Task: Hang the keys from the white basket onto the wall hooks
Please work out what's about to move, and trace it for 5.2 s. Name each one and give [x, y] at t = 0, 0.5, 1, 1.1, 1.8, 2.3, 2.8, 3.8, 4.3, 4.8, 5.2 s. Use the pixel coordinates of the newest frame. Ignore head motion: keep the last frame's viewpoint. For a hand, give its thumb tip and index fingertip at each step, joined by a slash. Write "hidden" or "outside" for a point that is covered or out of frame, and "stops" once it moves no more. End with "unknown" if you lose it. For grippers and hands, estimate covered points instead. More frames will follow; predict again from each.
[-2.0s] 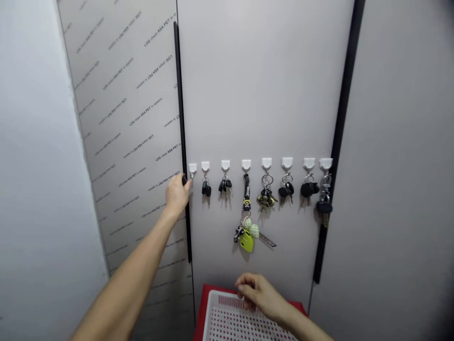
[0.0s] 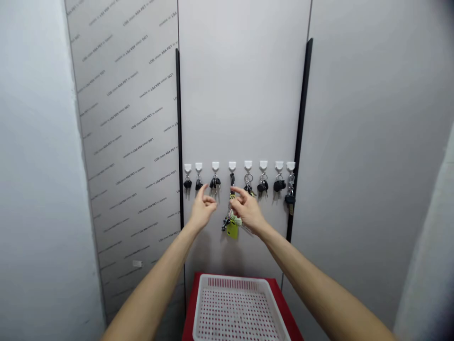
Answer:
small black-headed key set: [187, 185] [188, 182] [200, 171] [201, 175] hidden hidden hidden hidden hidden hidden hidden
bunch of black and metal keys: [215, 184] [213, 182] [210, 176] [210, 201] hidden hidden hidden hidden hidden hidden hidden
lanyard keychain with green charms: [232, 224] [232, 224] [232, 224] [232, 224] [232, 224] [236, 199] [246, 274] [256, 278] stops
brass key bunch with wheel charm: [249, 189] [249, 189] [249, 189] [249, 189] [249, 189] [256, 178] [255, 293] [255, 312] stops
bunch of wide black and silver keys: [279, 186] [279, 186] [279, 186] [279, 186] [279, 186] [279, 186] [279, 186] [272, 201] hidden hidden hidden
black key with metal clip: [290, 195] [290, 195] [290, 195] [290, 195] [290, 195] [290, 195] [290, 195] [290, 195] [292, 195] [301, 174] [259, 297]
left hand: [214, 203]/[205, 184] [197, 186]/[196, 183] [199, 171]/[198, 173] [201, 177]/[200, 178] [231, 245]/[233, 235] [238, 171]/[241, 174] [247, 273]/[248, 281] [271, 193]/[271, 198] [237, 288]/[239, 279] [239, 295]/[242, 292] [235, 289]/[237, 285]
right hand: [231, 201]/[230, 187] [216, 182]/[217, 180] [209, 177]/[206, 178] [213, 196]/[210, 199] [255, 193]/[255, 188] [250, 165]/[248, 171] [255, 279]/[251, 285] [274, 202]/[265, 197] [288, 210]/[284, 204] [299, 169]/[297, 173] [264, 278]/[263, 283]

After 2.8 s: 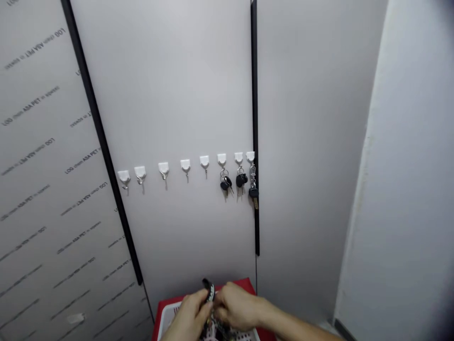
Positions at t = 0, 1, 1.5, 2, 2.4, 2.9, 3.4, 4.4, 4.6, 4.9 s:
lanyard keychain with green charms: [209, 301] [211, 332] [211, 332] [211, 332] [211, 332] [211, 332] [211, 332] outside [192, 332] [185, 333]
brass key bunch with wheel charm: [221, 327] outside stops
long black-headed keys on ring: [226, 183] [222, 196] hidden hidden hidden hidden hidden hidden hidden hidden
bunch of wide black and silver keys: [241, 180] [232, 201] hidden hidden hidden hidden hidden hidden hidden hidden
black key with metal clip: [253, 189] [253, 189] [253, 188] [260, 164] [228, 322] hidden hidden hidden hidden hidden
left hand: [211, 301]/[213, 309] [228, 194]/[228, 201] [202, 319]/[206, 302] [204, 330]/[209, 321] [199, 324]/[203, 314] [205, 209]/[217, 237] [209, 255]/[211, 281] [180, 340]/[184, 340] [180, 310]/[180, 315] [179, 290]/[176, 294]
right hand: [220, 305]/[217, 313] [232, 205]/[222, 200] [249, 209]/[246, 201] [256, 160]/[255, 165] [230, 299]/[230, 306] [238, 202]/[234, 230] [214, 258]/[221, 280] [195, 330]/[194, 334] [190, 309]/[189, 317] [186, 302]/[188, 309]

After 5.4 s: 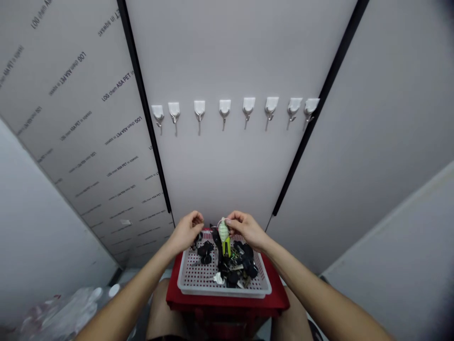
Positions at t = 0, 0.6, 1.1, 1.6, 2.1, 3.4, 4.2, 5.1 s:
lanyard keychain with green charms: [224, 239] [228, 231] [228, 228] [318, 159] [322, 179] [334, 186] [297, 178] [297, 178]
black key with metal clip: hidden hidden hidden hidden hidden hidden [242, 249] [247, 218]
left hand: [206, 227]/[207, 226] [220, 230]/[219, 233] [227, 217]/[227, 226] [298, 174]/[299, 175] [313, 156]/[314, 161] [310, 162]/[316, 165] [234, 251]/[240, 243] [246, 222]/[245, 223]
right hand: [224, 222]/[227, 226] [231, 213]/[232, 215] [233, 222]/[223, 222] [302, 137]/[297, 152] [310, 126]/[307, 135] [313, 132]/[310, 139] [248, 256]/[244, 251] [253, 221]/[249, 219]

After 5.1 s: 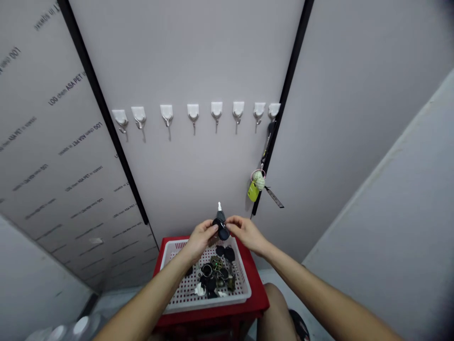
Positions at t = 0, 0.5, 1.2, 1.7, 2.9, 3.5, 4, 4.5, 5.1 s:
long black-headed keys on ring: [226, 253] [226, 253] [226, 253] [226, 253] [217, 227] [235, 128] [236, 139] stops
black key with metal clip: [221, 223] [223, 216] [262, 140] [253, 148] stops
left hand: [220, 227]/[221, 227] [210, 216]/[212, 213] [258, 137]/[259, 141] [220, 205]/[225, 202] [223, 231]/[224, 229] [241, 132]/[242, 133] [215, 211]/[217, 206] [203, 274]/[208, 265] [201, 243]/[203, 237]
right hand: [228, 224]/[224, 222] [230, 218]/[225, 214] [262, 126]/[265, 118] [247, 192]/[241, 185] [221, 217]/[219, 214] [244, 119]/[237, 118] [237, 188]/[230, 183] [217, 265]/[214, 260] [202, 252]/[200, 252]

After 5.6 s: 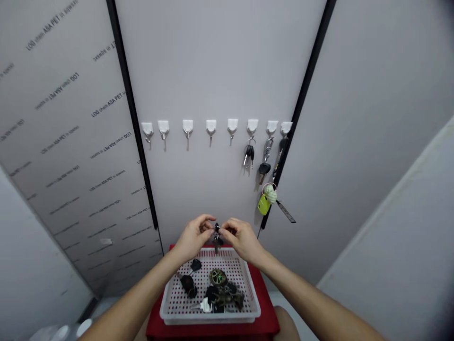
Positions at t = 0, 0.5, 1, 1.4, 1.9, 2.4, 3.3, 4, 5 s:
small black-headed key set: [196, 265] [196, 265] [196, 265] [196, 265] [196, 265] [194, 264] [194, 257] [207, 188] [211, 151]
bunch of black and metal keys: [216, 237] [224, 212] [231, 174] [234, 155] [230, 152] stops
left hand: [213, 231]/[217, 221] [219, 196]/[227, 188] [229, 164]/[228, 163] [231, 151]/[233, 146] [229, 156]/[232, 148] [189, 270]/[195, 261] [199, 264]/[200, 250] [212, 193]/[212, 195] [190, 249]/[194, 246]
right hand: [221, 232]/[220, 234] [225, 201]/[227, 207] [234, 160]/[232, 165] [235, 140]/[234, 138] [237, 142]/[232, 137] [205, 268]/[198, 265] [200, 251]/[197, 256] [211, 181]/[209, 184] [202, 262]/[196, 260]

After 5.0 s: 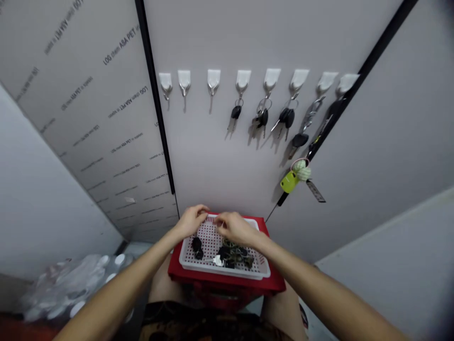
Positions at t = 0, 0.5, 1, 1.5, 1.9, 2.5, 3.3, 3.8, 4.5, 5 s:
pair of black-headed keys: [197, 248] [199, 246] [208, 191] [209, 96] [210, 117] stops
brass key bunch with wheel charm: [238, 255] [238, 255] [238, 255] [238, 255] [238, 255] [233, 244] [232, 245] [230, 223] [220, 212] [211, 193]
bunch of wide black and silver keys: [224, 257] [224, 257] [224, 257] [224, 257] [224, 257] [224, 257] [219, 244] stops
left hand: [207, 215]/[210, 212] [202, 224]/[208, 221] [213, 194]/[215, 193] [215, 99]/[214, 107] [211, 160]/[212, 160] [217, 251]/[221, 244] [209, 243]/[213, 242] [225, 227]/[225, 211] [214, 208]/[215, 205] [216, 189]/[220, 184]
right hand: [219, 228]/[213, 225] [204, 240]/[202, 244] [215, 182]/[216, 186] [218, 86]/[213, 87] [223, 139]/[217, 136] [231, 247]/[227, 238] [237, 250]/[234, 247] [231, 223]/[225, 219] [224, 212]/[220, 207] [215, 175]/[215, 179]

